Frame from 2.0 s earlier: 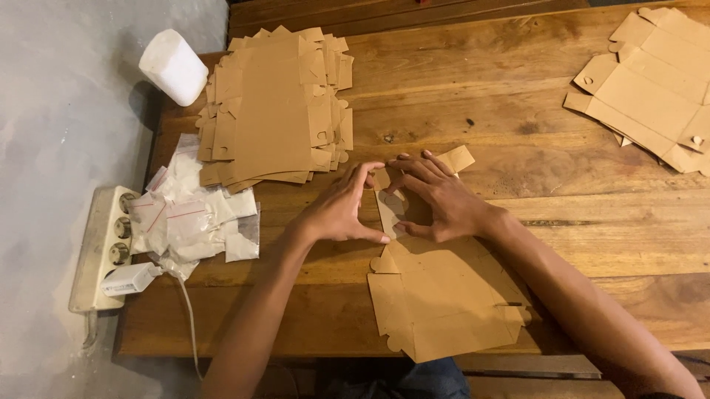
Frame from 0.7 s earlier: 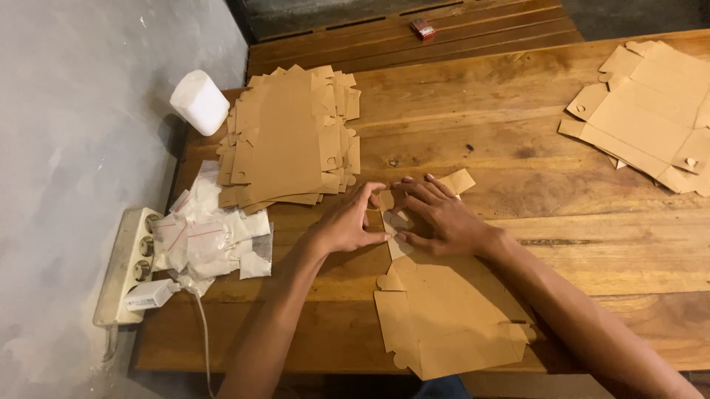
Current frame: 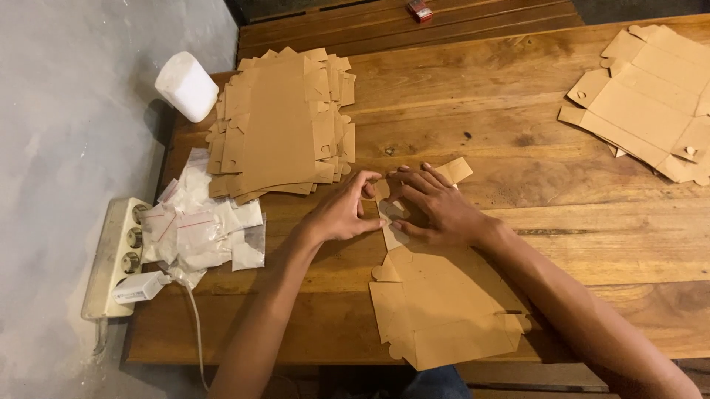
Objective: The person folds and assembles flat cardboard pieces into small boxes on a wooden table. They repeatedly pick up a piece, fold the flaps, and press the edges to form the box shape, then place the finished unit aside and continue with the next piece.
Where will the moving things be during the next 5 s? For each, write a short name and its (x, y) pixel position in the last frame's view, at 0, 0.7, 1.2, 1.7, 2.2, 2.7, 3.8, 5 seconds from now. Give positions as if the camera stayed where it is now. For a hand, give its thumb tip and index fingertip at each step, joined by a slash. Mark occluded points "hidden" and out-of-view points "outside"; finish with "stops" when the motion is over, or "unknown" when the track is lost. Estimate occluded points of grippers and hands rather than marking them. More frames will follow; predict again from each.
left hand: (382, 226)/(376, 178) (374, 213)/(375, 179) (385, 244)/(378, 180) (386, 232)/(378, 179) (374, 206)/(376, 178) (383, 234)/(378, 179) (442, 268)/(442, 227) (439, 266)/(437, 230)
right hand: (391, 229)/(396, 201) (392, 228)/(396, 200) (391, 227)/(395, 201) (391, 229)/(395, 200) (391, 227)/(395, 201) (392, 227)/(393, 201) (455, 235)/(437, 160) (450, 227)/(442, 155)

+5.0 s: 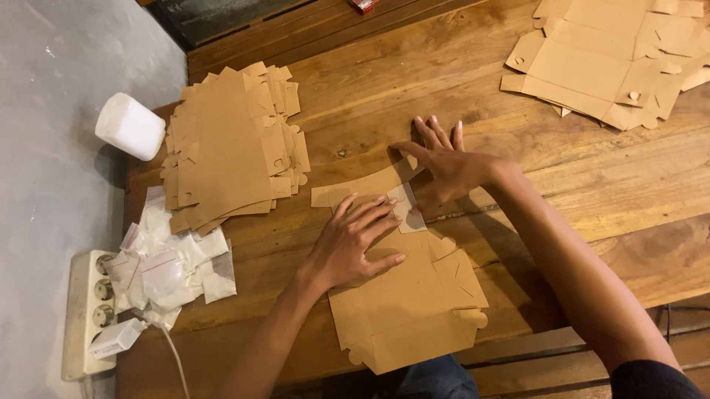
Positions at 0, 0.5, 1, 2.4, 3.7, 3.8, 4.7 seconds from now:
flat die-cut cardboard box blank: (395, 260) (395, 261) (395, 261) (388, 264) (356, 190) (358, 187) (358, 170)
left hand: (404, 260)/(399, 224) (405, 261)/(398, 224) (403, 261)/(400, 224) (313, 237)/(330, 226) (319, 203)/(307, 208) (325, 203)/(311, 213) (324, 206)/(320, 195)
right hand: (412, 218)/(394, 146) (412, 231)/(393, 148) (398, 191)/(392, 133) (419, 202)/(387, 190) (404, 194)/(405, 196) (401, 191)/(402, 189) (413, 150)/(396, 144)

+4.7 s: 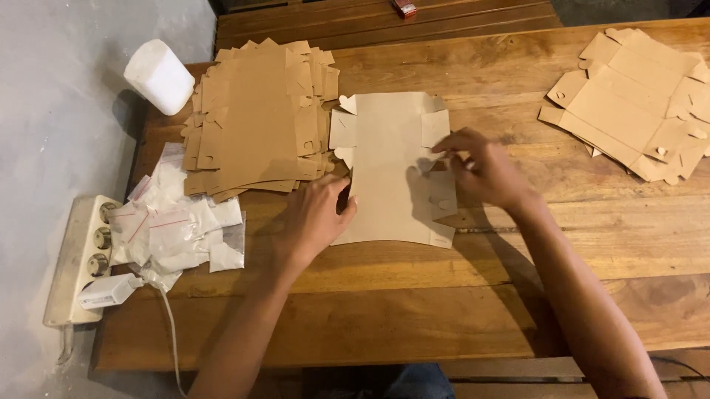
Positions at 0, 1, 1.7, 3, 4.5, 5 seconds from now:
flat die-cut cardboard box blank: (390, 168) (392, 170) (385, 203) (387, 222) stops
left hand: (350, 198)/(346, 186) (350, 201)/(350, 169) (421, 246)/(420, 220) (411, 279)/(416, 220) (408, 284)/(409, 243) (408, 283)/(410, 244)
right hand: (448, 160)/(432, 151) (454, 160)/(452, 151) (436, 179)/(426, 168) (423, 239)/(408, 172) (421, 251)/(422, 148) (419, 254)/(411, 158)

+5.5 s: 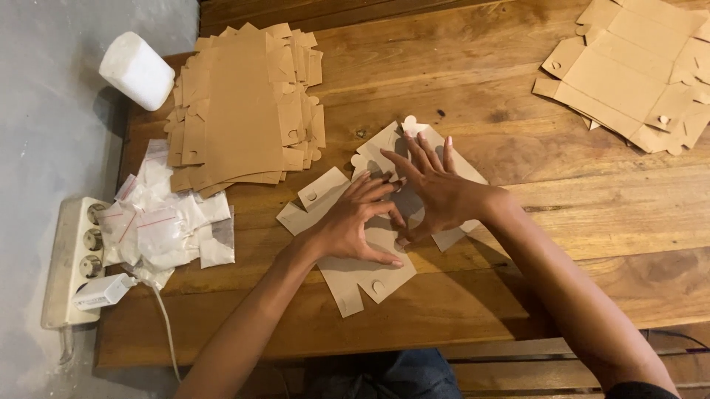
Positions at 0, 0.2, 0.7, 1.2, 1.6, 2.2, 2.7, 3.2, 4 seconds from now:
left hand: (398, 268)/(396, 228) (401, 272)/(399, 230) (398, 269)/(399, 228) (398, 270)/(400, 229) (397, 270)/(397, 227) (399, 265)/(399, 226) (378, 211)/(365, 177) (397, 223)/(389, 184) (394, 233)/(391, 179)
right hand: (404, 250)/(385, 152) (406, 248)/(391, 148) (415, 237)/(411, 138) (411, 238)/(407, 140) (401, 251)/(387, 156) (412, 233)/(413, 127) (405, 242)/(394, 146) (397, 241)/(383, 148) (417, 227)/(409, 139)

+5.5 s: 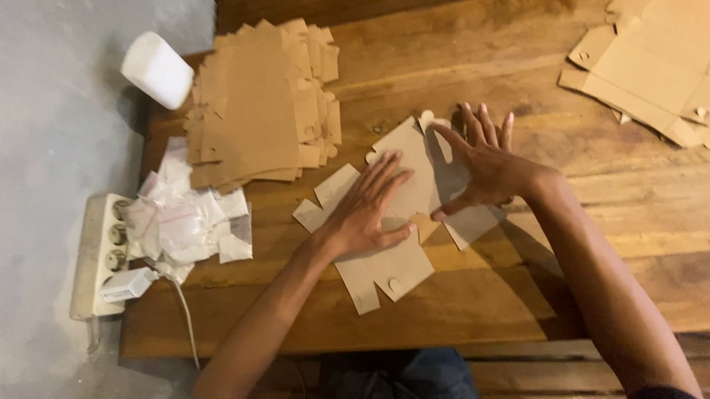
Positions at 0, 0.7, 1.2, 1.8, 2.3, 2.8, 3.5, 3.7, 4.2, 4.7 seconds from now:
left hand: (410, 233)/(412, 175) (414, 235)/(410, 178) (411, 236)/(411, 178) (410, 235)/(412, 176) (412, 235)/(412, 176) (412, 235)/(412, 178) (412, 234)/(412, 177) (410, 236)/(410, 177) (414, 234)/(409, 178) (386, 183)/(374, 152)
right hand: (431, 230)/(433, 126) (414, 251)/(401, 156) (425, 233)/(426, 131) (429, 239)/(416, 137) (419, 245)/(414, 139) (424, 243)/(412, 144) (430, 231)/(426, 137) (430, 234)/(417, 144) (413, 253)/(402, 154) (427, 222)/(415, 152)

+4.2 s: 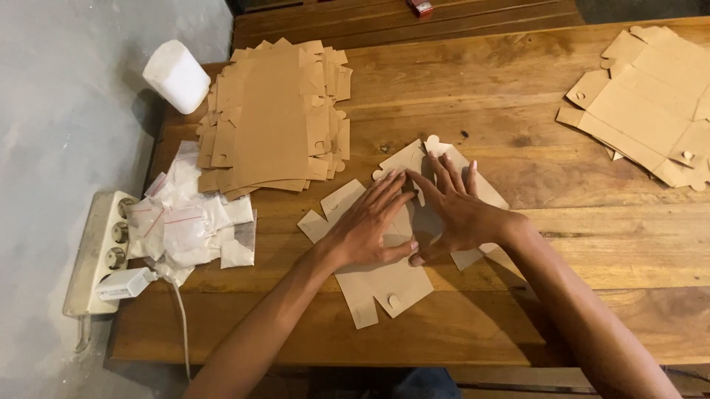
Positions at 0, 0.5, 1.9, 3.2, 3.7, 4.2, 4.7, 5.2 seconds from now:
flat die-cut cardboard box blank: (399, 227) (398, 228) (424, 236) (391, 239) stops
left hand: (416, 251)/(412, 197) (390, 200)/(380, 169) (398, 206)/(401, 200) (419, 240)/(419, 231) (419, 243)/(413, 245) (414, 241)/(414, 242) stops
right hand: (413, 270)/(406, 173) (427, 241)/(419, 172) (461, 211)/(468, 202) (438, 220)/(421, 181) (435, 229)/(410, 175) (422, 253)/(407, 175) (424, 243)/(409, 172) (426, 242)/(413, 172)

